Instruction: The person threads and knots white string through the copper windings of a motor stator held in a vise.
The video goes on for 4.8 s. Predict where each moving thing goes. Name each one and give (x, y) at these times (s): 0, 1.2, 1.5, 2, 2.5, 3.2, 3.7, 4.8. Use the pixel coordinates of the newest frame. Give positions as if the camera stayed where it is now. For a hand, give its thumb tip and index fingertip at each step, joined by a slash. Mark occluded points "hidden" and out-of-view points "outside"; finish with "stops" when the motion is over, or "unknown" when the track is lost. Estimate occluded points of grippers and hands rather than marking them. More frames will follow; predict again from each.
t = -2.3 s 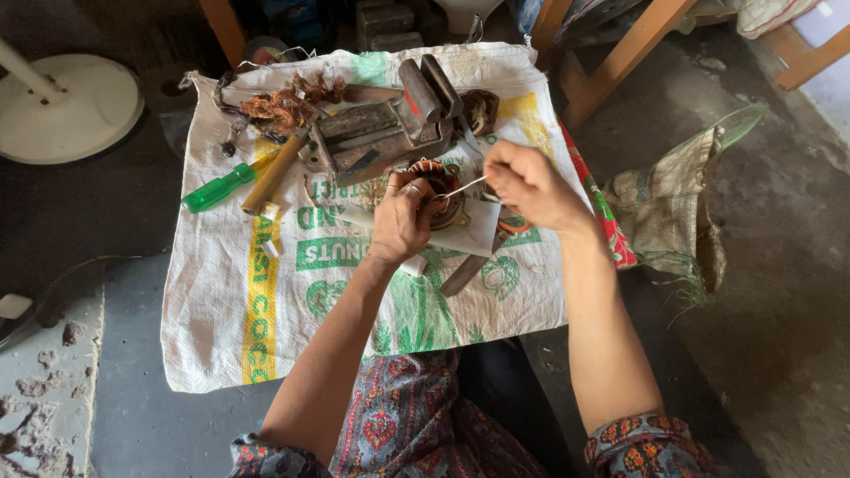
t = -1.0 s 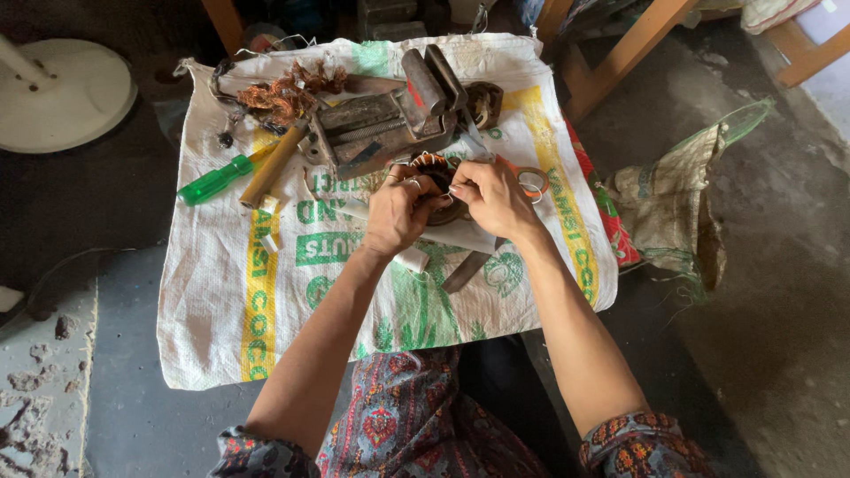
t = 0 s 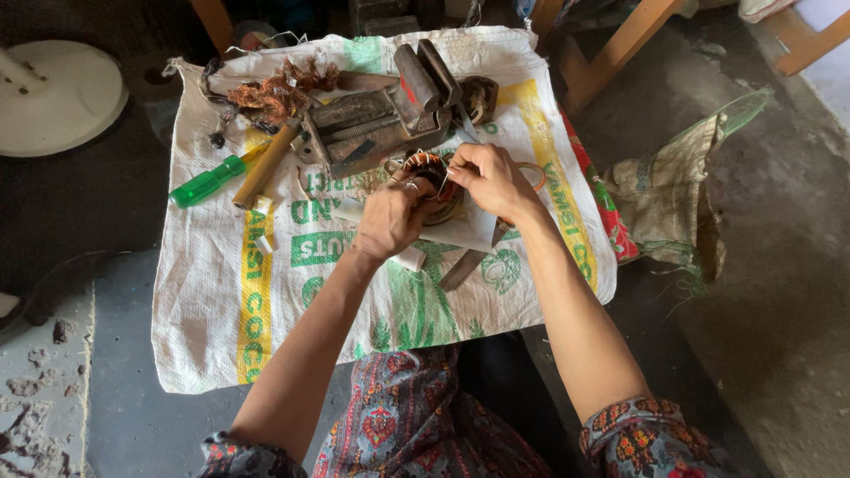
white string: (442, 185) (431, 199) (443, 194) (435, 198) (432, 195) (436, 197) (440, 195) (433, 201)
right hand: (448, 172)/(458, 172) (448, 197)/(451, 196) (449, 190)/(458, 191) (443, 196)/(449, 196) (446, 202)/(447, 193) (448, 203)/(449, 198) (452, 199)/(454, 197) (442, 205)/(445, 205)

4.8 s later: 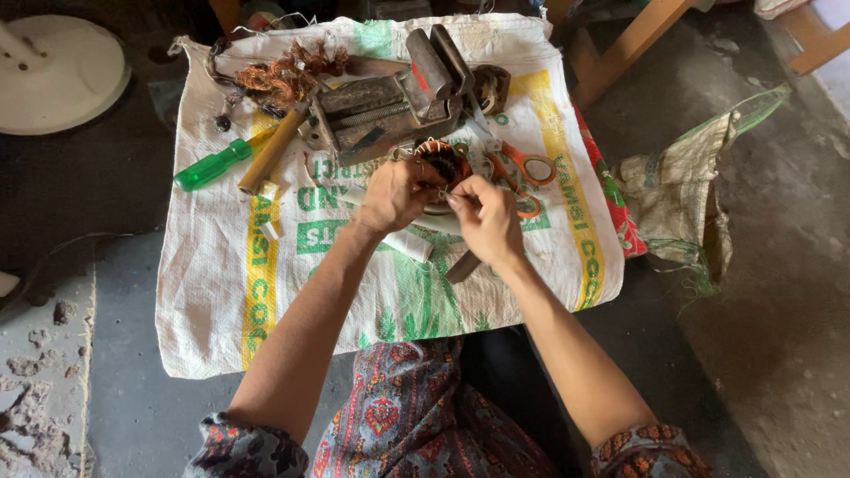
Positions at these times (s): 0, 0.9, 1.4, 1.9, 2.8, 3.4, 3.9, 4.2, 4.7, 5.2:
white string: (444, 194) (451, 183) (446, 196) (458, 174) (456, 192) (443, 189) (437, 187) (439, 193) (446, 197) (451, 189)
left hand: (434, 185)/(437, 183) (437, 194)/(432, 184) (436, 187)/(436, 181) (449, 215)/(438, 193) (439, 186)/(440, 176) (455, 199)/(437, 185) (452, 202)/(440, 184) (448, 201)/(441, 181) (428, 197)/(436, 181) (455, 203)/(443, 184)
right hand: (453, 198)/(456, 198) (466, 182)/(464, 178) (460, 184)/(460, 201) (463, 114)/(474, 131) (461, 191)/(466, 211) (448, 169)/(458, 165) (468, 176)/(464, 184) (467, 189)/(464, 189) (461, 208)/(464, 207) (462, 187)/(465, 183)

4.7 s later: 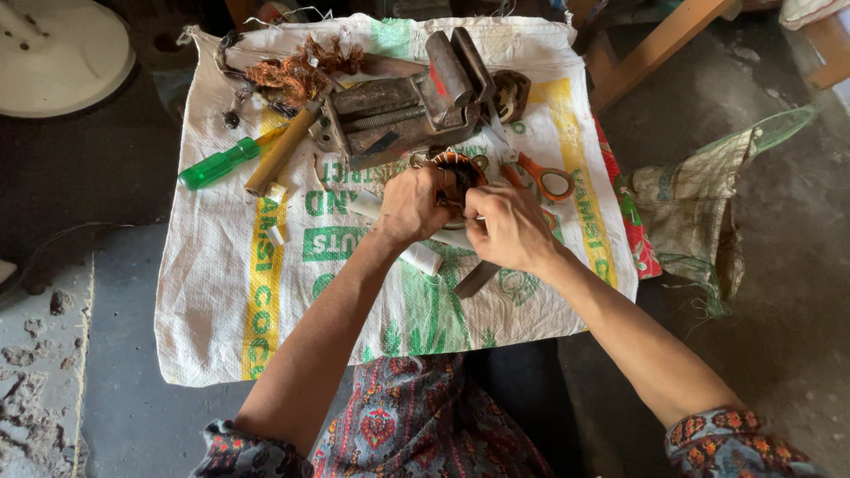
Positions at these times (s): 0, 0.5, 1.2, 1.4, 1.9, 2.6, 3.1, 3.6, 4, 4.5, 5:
white string: (460, 207) (465, 199) (465, 201) (466, 203) (471, 217) (439, 209) (445, 211) stops
left hand: (440, 205)/(449, 189) (468, 213)/(457, 193) (466, 211)/(459, 191) (467, 209)/(461, 186) (456, 209)/(459, 195) (436, 210)/(440, 197) (456, 194)/(454, 183) (451, 201)/(433, 128) (452, 201)/(412, 123) (450, 208)/(454, 184) (438, 203)/(449, 204)
right hand: (474, 220)/(478, 219) (477, 198)/(481, 193) (483, 196)/(484, 192) (485, 198)/(485, 197) (477, 228)/(486, 228) (447, 229)/(445, 220) (451, 221)/(453, 229) (455, 217)/(460, 225) (460, 220)/(464, 227) (460, 219)/(463, 224) (457, 226)/(461, 226)

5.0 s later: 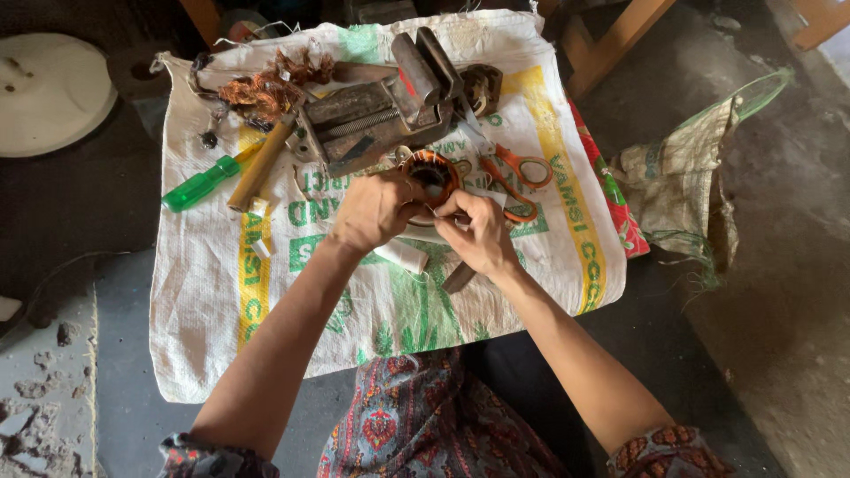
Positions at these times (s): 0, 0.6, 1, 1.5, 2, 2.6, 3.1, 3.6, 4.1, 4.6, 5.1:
white string: (430, 211) (427, 213) (432, 203) (409, 199) (413, 198) (421, 246) (426, 246) (427, 252) (420, 245) stops
left hand: (418, 202)/(429, 201) (418, 200)/(427, 199) (428, 202)/(433, 198) (414, 202)/(422, 196) (427, 207)/(412, 187) (424, 199)/(409, 183) (420, 189)/(406, 182) (429, 199)/(415, 183) stops
right hand: (439, 222)/(443, 222) (431, 226)/(434, 227) (446, 204)/(449, 201) (423, 226)/(423, 221) (401, 269)/(426, 262) (502, 175)/(506, 172) (505, 163)/(503, 168) (460, 230)/(461, 222) (445, 231)/(439, 223) (445, 223)/(438, 215) (448, 213)/(434, 208)

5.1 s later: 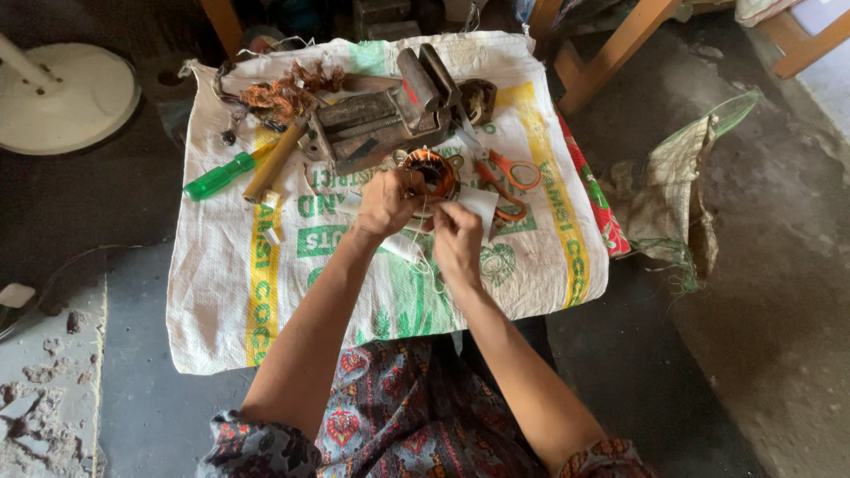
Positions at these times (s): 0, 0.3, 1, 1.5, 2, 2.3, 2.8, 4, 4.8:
right hand: (441, 212)/(429, 207) (481, 185)/(481, 166) (460, 212)/(454, 205) (450, 210)/(450, 205) (446, 212)/(446, 214) (441, 212)/(443, 216) (444, 215)/(448, 217) (434, 210)/(439, 215) (435, 238)/(442, 210)

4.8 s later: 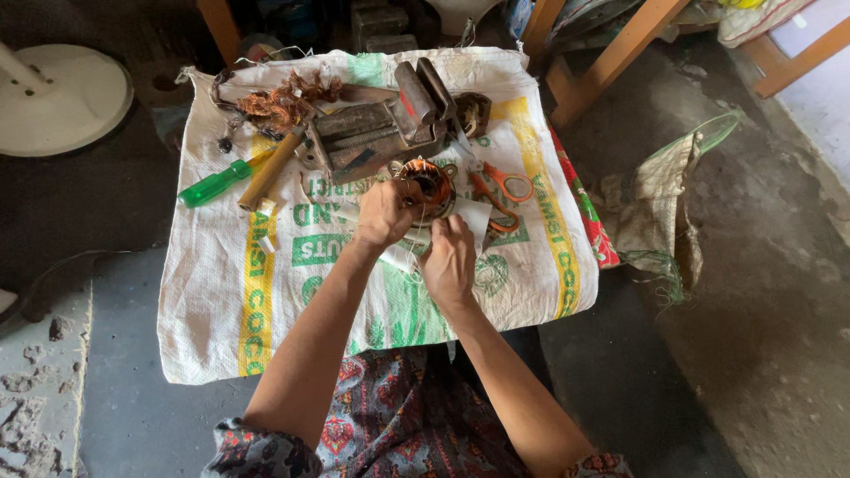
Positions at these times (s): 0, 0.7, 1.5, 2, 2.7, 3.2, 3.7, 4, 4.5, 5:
white string: (417, 243) (414, 253) (419, 262) (420, 264) (425, 258) (429, 237) (429, 243) (426, 238) (441, 205) (437, 236)
left hand: (422, 209)/(409, 193) (425, 213)/(416, 200) (425, 211)/(424, 200) (425, 212)/(427, 197) (426, 211)/(420, 197) (434, 209)/(420, 193) (434, 207)/(417, 188) (427, 206)/(423, 191) (428, 204)/(413, 189) (432, 207)/(411, 189)
right hand: (433, 251)/(441, 224) (438, 223)/(442, 219) (449, 208)/(432, 175) (446, 217)/(437, 206) (457, 148)/(451, 121) (466, 190)/(457, 181) (467, 194)/(466, 181) (445, 227)/(438, 223) (418, 248)/(434, 216) (446, 228)/(448, 214)

